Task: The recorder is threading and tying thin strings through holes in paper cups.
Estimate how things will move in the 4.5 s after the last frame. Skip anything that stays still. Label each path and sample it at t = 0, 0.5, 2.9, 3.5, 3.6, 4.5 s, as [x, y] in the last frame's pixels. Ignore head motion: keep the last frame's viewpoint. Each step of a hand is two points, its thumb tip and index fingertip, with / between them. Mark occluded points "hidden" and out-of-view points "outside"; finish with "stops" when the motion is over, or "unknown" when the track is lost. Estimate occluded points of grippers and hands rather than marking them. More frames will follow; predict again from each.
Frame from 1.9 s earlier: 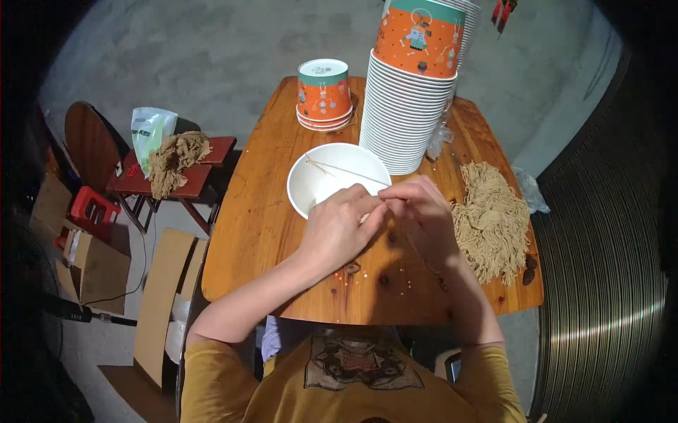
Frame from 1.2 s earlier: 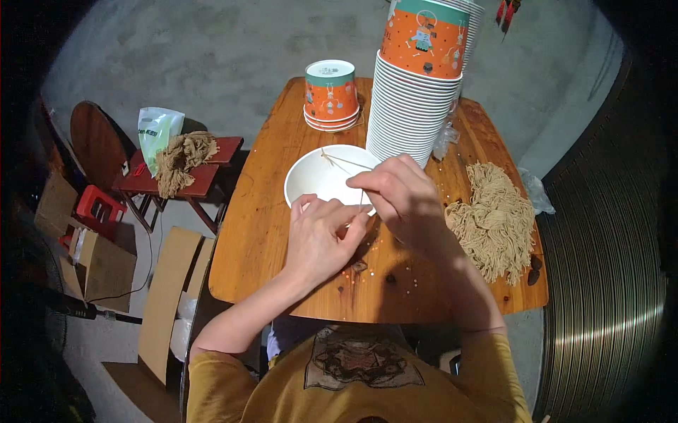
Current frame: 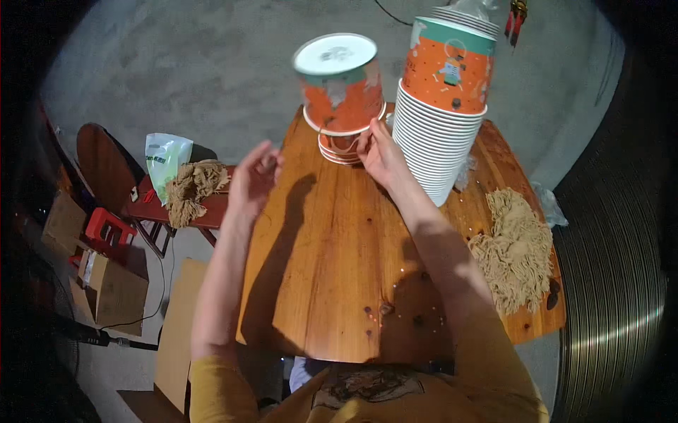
orange paper cup: [340, 85] [349, 88] [348, 116] stops
orange paper cup: hidden hidden [450, 36] [459, 22] [453, 20] [456, 185]
left hand: [260, 150]/[269, 146] [280, 204]/[288, 201] unknown
right hand: [374, 120]/[369, 124] [373, 117]/[367, 123] [463, 3]/[465, 0] outside outside [532, 210]/[526, 199]

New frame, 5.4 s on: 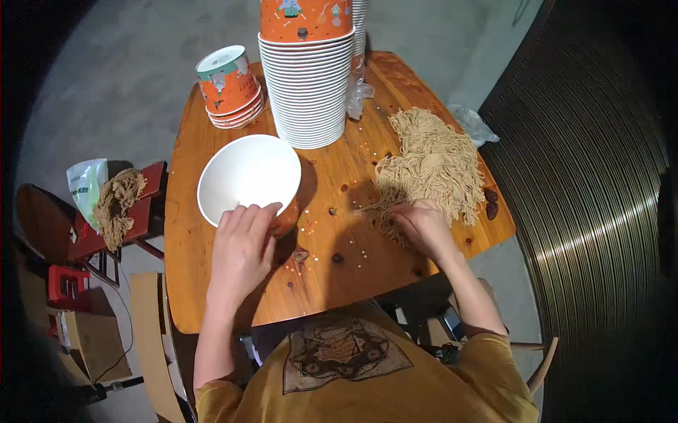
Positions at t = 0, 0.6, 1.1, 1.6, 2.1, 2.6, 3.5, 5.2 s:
thin beige string: hidden hidden hidden [335, 230] [359, 238] [290, 248] [273, 210] [310, 207]
left hand: [267, 239]/[277, 210] [266, 240]/[276, 208] [281, 250]/[288, 219] [315, 269]/[317, 257] [308, 268]/[301, 267] [257, 254]/[251, 239] [254, 221]/[265, 190] [284, 193]/[280, 195]
right hand: [400, 219]/[399, 213] [455, 185]/[458, 183] [417, 212]/[413, 216] [323, 254]/[328, 248] [304, 268]/[303, 245] [302, 253]/[301, 254] [277, 222]/[287, 218] [316, 213]/[322, 213]

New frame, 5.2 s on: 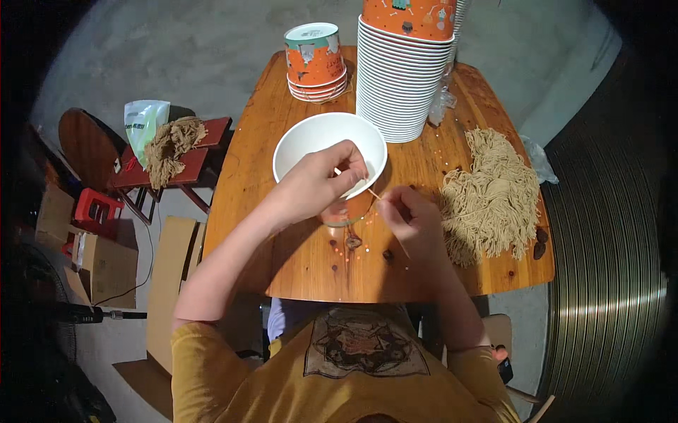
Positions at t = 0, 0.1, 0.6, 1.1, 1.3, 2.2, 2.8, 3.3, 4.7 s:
orange paper cup: [331, 164] [335, 165] [338, 171] [335, 166] [339, 167] stops
thin beige string: [378, 197] [376, 197] [387, 184] [380, 174] [384, 174] [396, 177] [390, 186] stops
left hand: [357, 176]/[352, 177] [368, 167]/[363, 169] [383, 174]/[381, 174] [379, 178]/[381, 179] [381, 177]/[382, 176] [387, 183]/[387, 187] [383, 187]/[388, 180] [379, 189]/[385, 171] [378, 186]/[374, 177]
right hand: [382, 204]/[388, 205] [382, 206]/[388, 206] [394, 190]/[395, 189] [387, 178]/[386, 171] [387, 175]/[389, 166] [396, 180]/[403, 183] [393, 190]/[397, 189] [389, 191]/[393, 184] [387, 192]/[394, 187]

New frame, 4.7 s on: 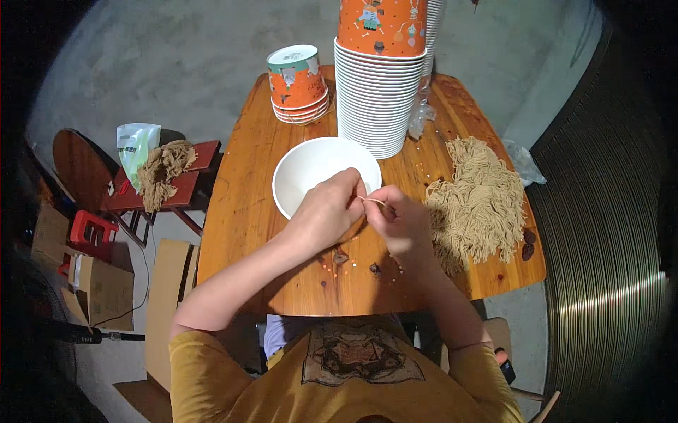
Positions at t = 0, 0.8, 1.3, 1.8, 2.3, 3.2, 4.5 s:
thin beige string: [373, 201] [374, 197] [369, 199] [369, 201] [372, 204] [379, 212] [336, 202]
left hand: [359, 203]/[355, 194] [362, 201]/[361, 182] [366, 204]/[363, 186] [360, 197]/[359, 199] [366, 201]/[363, 197] [363, 200]/[358, 202] [326, 225]/[325, 217]
right hand: [369, 208]/[374, 202] [376, 202]/[379, 195] [376, 203]/[375, 194] [379, 202]/[382, 199] [377, 207]/[381, 205] [393, 205]/[388, 210] [343, 192]/[339, 184]

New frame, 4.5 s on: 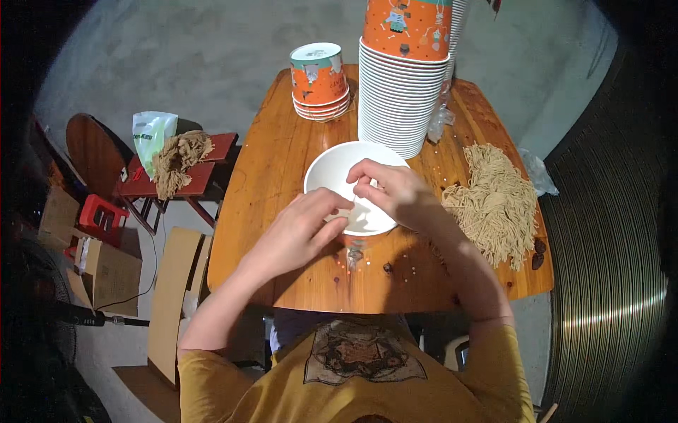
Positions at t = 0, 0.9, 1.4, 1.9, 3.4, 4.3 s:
orange paper cup: [356, 190] [357, 190] [331, 183] [330, 174] stops
thin beige string: [355, 199] [356, 194] [365, 151] [388, 182] [355, 155] [363, 158]
left hand: [344, 221]/[343, 213] [342, 237]/[337, 225] [283, 175]/[285, 172] [350, 216]/[349, 192] [318, 185]/[323, 175] [326, 187]/[332, 175]
right hand: [362, 189]/[358, 181] [362, 177]/[357, 175] [440, 154]/[430, 145] [441, 176]/[425, 170] [353, 190]/[341, 174] [359, 190]/[362, 181]

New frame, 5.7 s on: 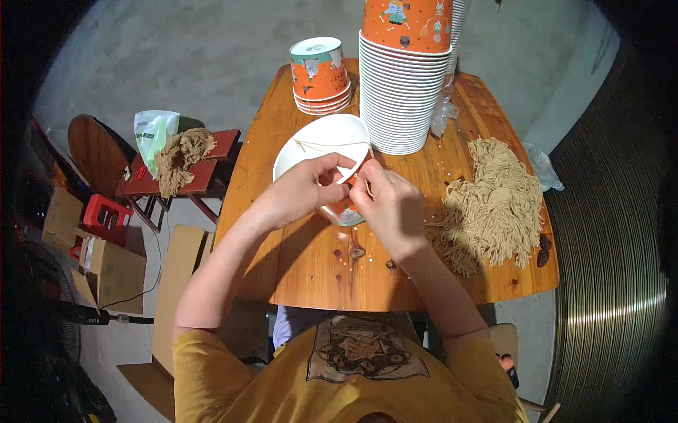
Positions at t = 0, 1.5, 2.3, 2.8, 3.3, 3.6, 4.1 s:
orange paper cup: [326, 169] [343, 180] stops
thin beige string: [358, 145] [374, 176] [377, 171] [385, 166] [389, 171] [389, 171] [386, 183]
left hand: [344, 190]/[354, 172] [385, 190]/[385, 189] [387, 189]/[390, 190] [388, 188]/[391, 188] [387, 188]/[390, 187] [386, 188]/[389, 185] [386, 195]/[383, 182]
right hand: [364, 180]/[370, 181] [383, 175]/[384, 178] [383, 174]/[382, 172] [402, 175]/[403, 166] [389, 199]/[397, 194] [397, 198]/[398, 189] [402, 186]/[402, 180]

